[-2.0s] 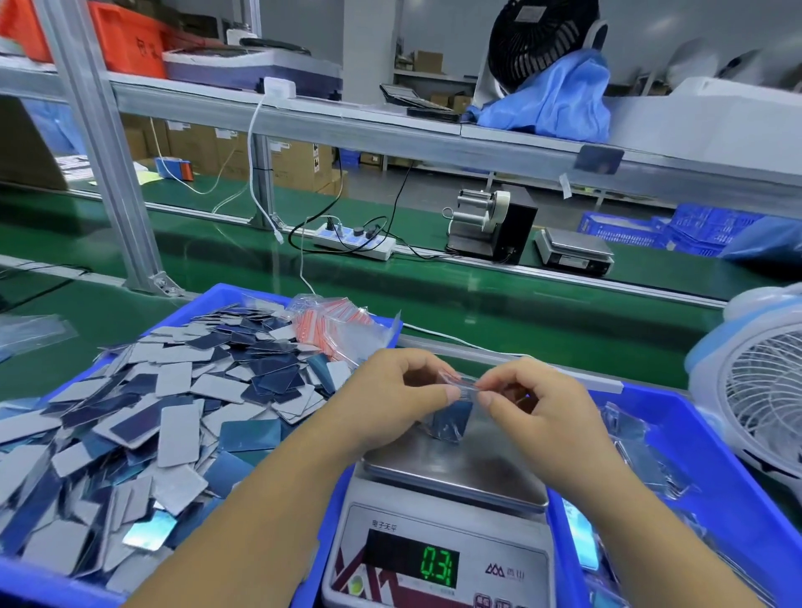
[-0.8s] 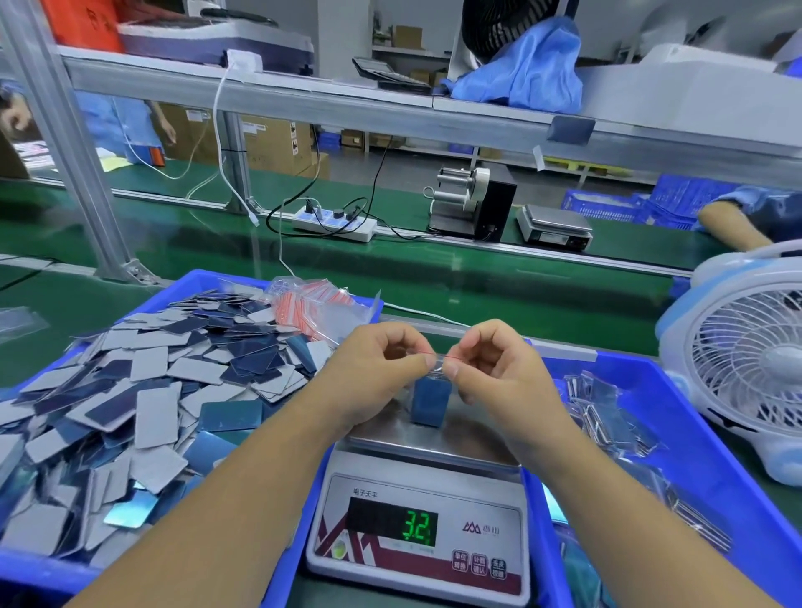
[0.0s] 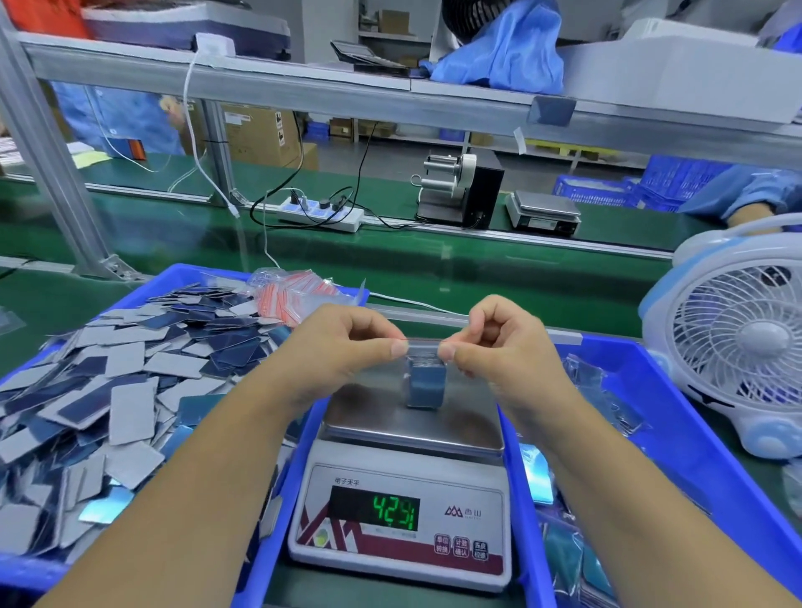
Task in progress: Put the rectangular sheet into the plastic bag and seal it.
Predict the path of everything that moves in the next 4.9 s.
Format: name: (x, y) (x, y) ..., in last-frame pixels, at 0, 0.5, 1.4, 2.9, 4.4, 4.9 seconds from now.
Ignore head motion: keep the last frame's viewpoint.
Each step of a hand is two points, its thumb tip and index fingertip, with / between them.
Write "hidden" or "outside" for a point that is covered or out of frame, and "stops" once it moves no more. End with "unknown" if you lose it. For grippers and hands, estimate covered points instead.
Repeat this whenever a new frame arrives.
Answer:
small clear zip bag filled with sheets: (425, 377) (433, 377) (437, 374) (538, 396) (518, 419) (518, 419)
left hand: (409, 350)/(407, 348) (420, 348)/(415, 336) (358, 348)/(362, 354) (384, 358)/(387, 363) (284, 296)/(295, 296) (263, 304)/(276, 295)
right hand: (439, 354)/(472, 335) (449, 345)/(467, 340) (461, 352)/(459, 362) (546, 403)/(572, 412) (258, 419)/(251, 412) (239, 450)/(232, 427)

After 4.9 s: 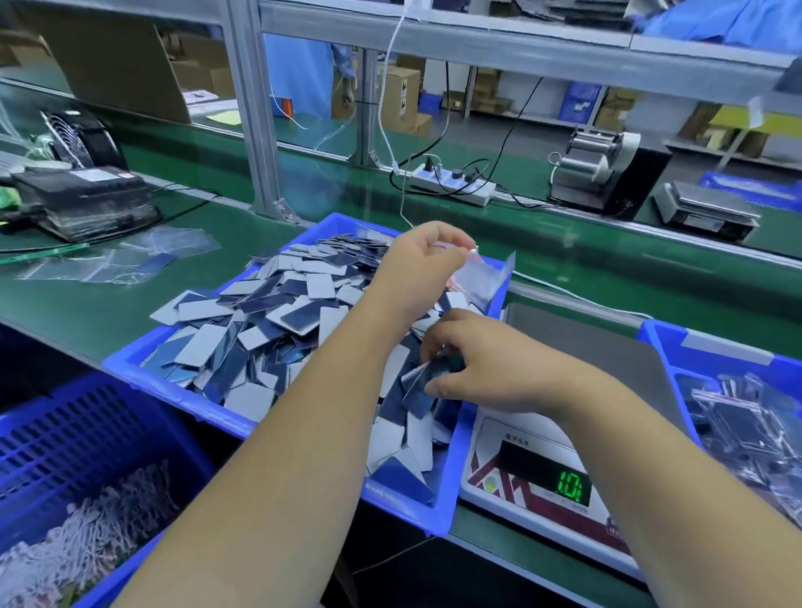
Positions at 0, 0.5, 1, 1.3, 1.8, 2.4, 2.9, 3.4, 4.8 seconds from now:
stack of blue and grey rectangular sheets: (432, 380) (418, 400) (423, 401) (431, 355) (523, 293) (613, 339) (590, 368) (602, 376) (602, 376)
left hand: (461, 256)/(472, 249) (457, 259)/(474, 254) (447, 244)/(463, 238) (429, 231)/(443, 221) (518, 273)/(521, 257) (603, 342)/(592, 340) (595, 346)/(576, 344) (543, 311)/(550, 324) (469, 413)/(450, 382)
right hand: (422, 386)/(420, 364) (408, 413)/(410, 382) (410, 424)/(418, 388) (421, 368)/(440, 343) (516, 291)/(548, 273) (593, 332)/(608, 312) (577, 357)/(587, 360) (610, 334)/(610, 340) (614, 347)/(616, 350)

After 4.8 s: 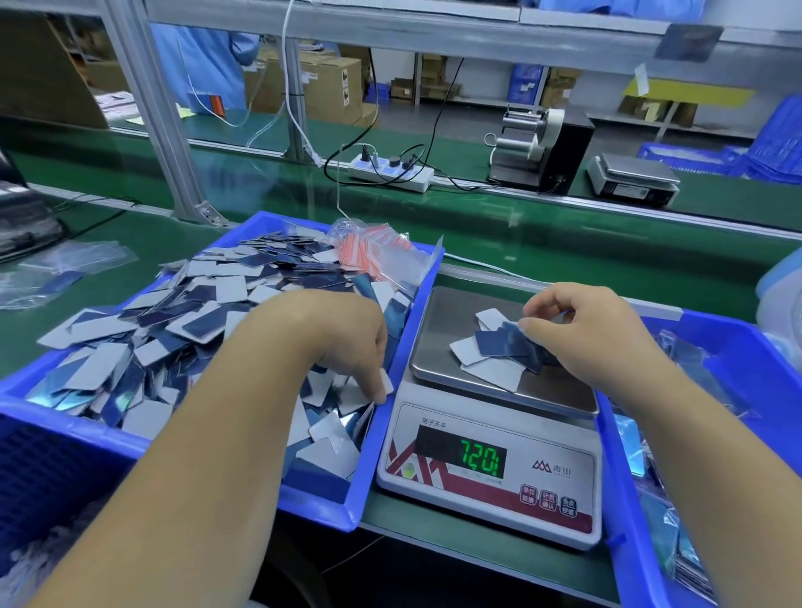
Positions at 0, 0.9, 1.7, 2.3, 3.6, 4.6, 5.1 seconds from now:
stack of blue and grey rectangular sheets: (504, 349) (504, 349) (508, 347) (503, 339) (507, 312) (521, 319) (531, 317)
single grey rectangular sheet: (366, 391) (524, 319) hidden hidden hidden hidden hidden
left hand: (386, 402)/(368, 373) (526, 305)/(522, 313) (506, 389)/(508, 304) (500, 382)/(506, 310) (513, 348)/(529, 283) (500, 322)/(528, 301) (497, 321)/(541, 285)
right hand: (524, 319)/(525, 322) (547, 304)/(542, 314) (518, 350)/(542, 331) (510, 358)/(532, 337) (503, 341)/(514, 324) (509, 338)/(528, 321) (507, 339)/(524, 314)

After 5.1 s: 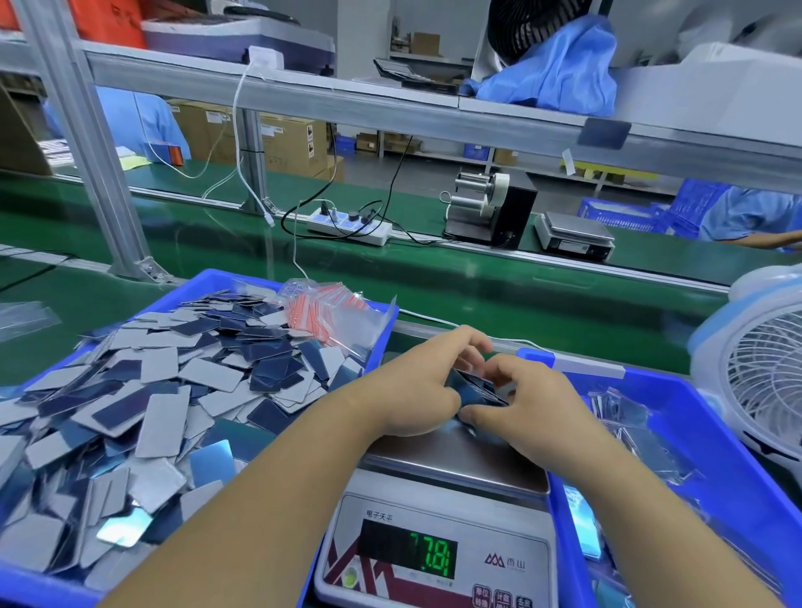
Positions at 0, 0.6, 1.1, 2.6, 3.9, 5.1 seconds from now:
left hand: (447, 393)/(488, 355) (450, 398)/(496, 353) (455, 392)/(490, 331) (475, 395)/(517, 325) (410, 344)/(429, 332) (490, 353)/(508, 341)
right hand: (457, 413)/(472, 388) (463, 409)/(466, 368) (475, 397)/(480, 372) (468, 402)/(478, 413) (462, 402)/(471, 389) (464, 413)/(444, 377)

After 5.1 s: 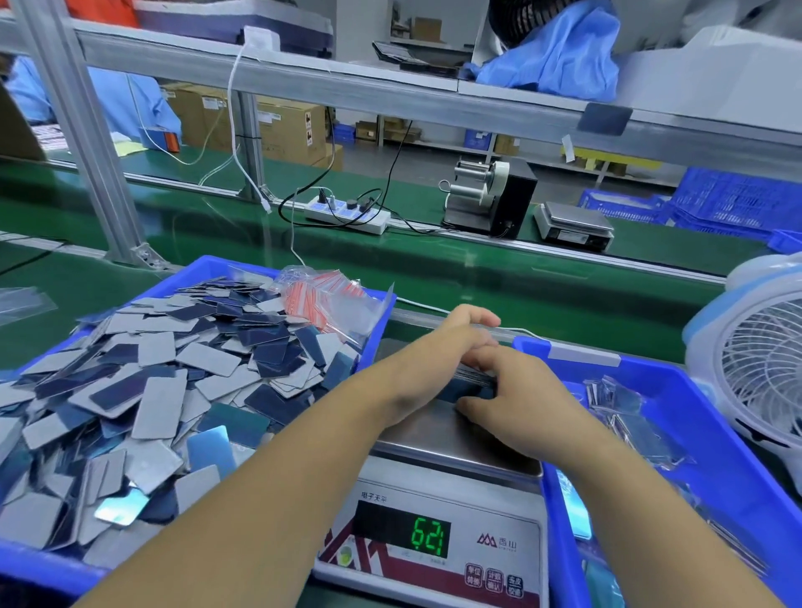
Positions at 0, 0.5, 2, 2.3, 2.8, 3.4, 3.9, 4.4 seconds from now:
stack of blue and grey rectangular sheets: (469, 382) (465, 385) (455, 399) (455, 399) (455, 399) (457, 397) (455, 402) (461, 393)
small clear zip bag: hidden hidden (458, 328) (495, 317) (451, 324) (404, 286) (404, 288) (428, 307)
left hand: (485, 339)/(504, 327) (488, 339)/(504, 327) (452, 329)/(457, 311) (477, 326)/(464, 311) (454, 350)/(465, 352) (436, 309)/(426, 300) (436, 308)/(426, 328) (442, 330)/(437, 330)
right hand: (460, 398)/(440, 363) (462, 393)/(436, 354) (465, 342)/(471, 339) (484, 330)/(489, 332) (484, 328)/(480, 344) (450, 406)/(471, 405) (448, 421)/(456, 393) (457, 409)/(461, 389)

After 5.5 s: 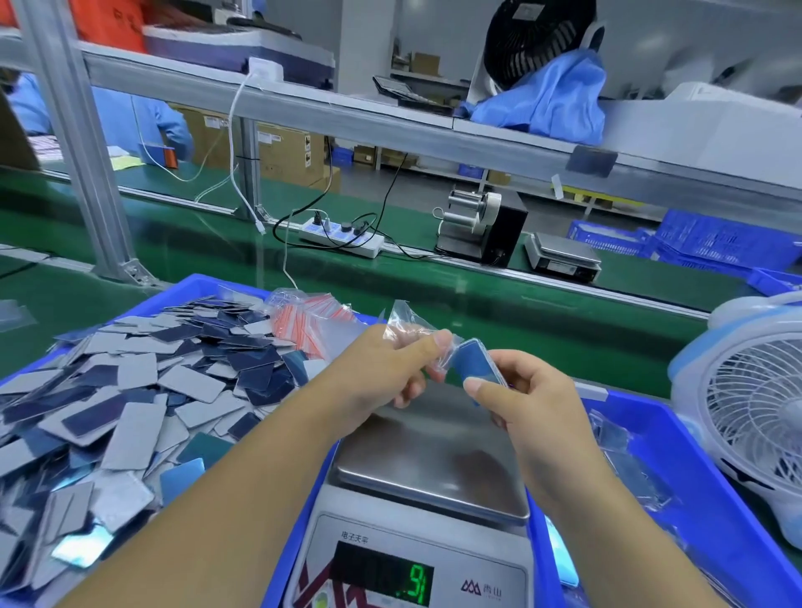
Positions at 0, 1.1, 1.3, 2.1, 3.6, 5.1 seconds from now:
stack of blue and grey rectangular sheets: (474, 367) (451, 343) (442, 344) (443, 403) (454, 421) (451, 428)
small clear zip bag: (415, 330) (430, 319) (441, 335) (445, 391) (454, 413) (446, 423)
left hand: (448, 330)/(449, 359) (454, 337)/(453, 345) (478, 372)/(475, 370) (451, 372)/(458, 365) (462, 383)/(461, 388) (401, 324)/(389, 349)
right hand: (462, 381)/(466, 356) (469, 381)/(486, 359) (463, 378)/(477, 366) (468, 384)/(469, 378) (467, 385)/(484, 379) (485, 390)/(482, 396)

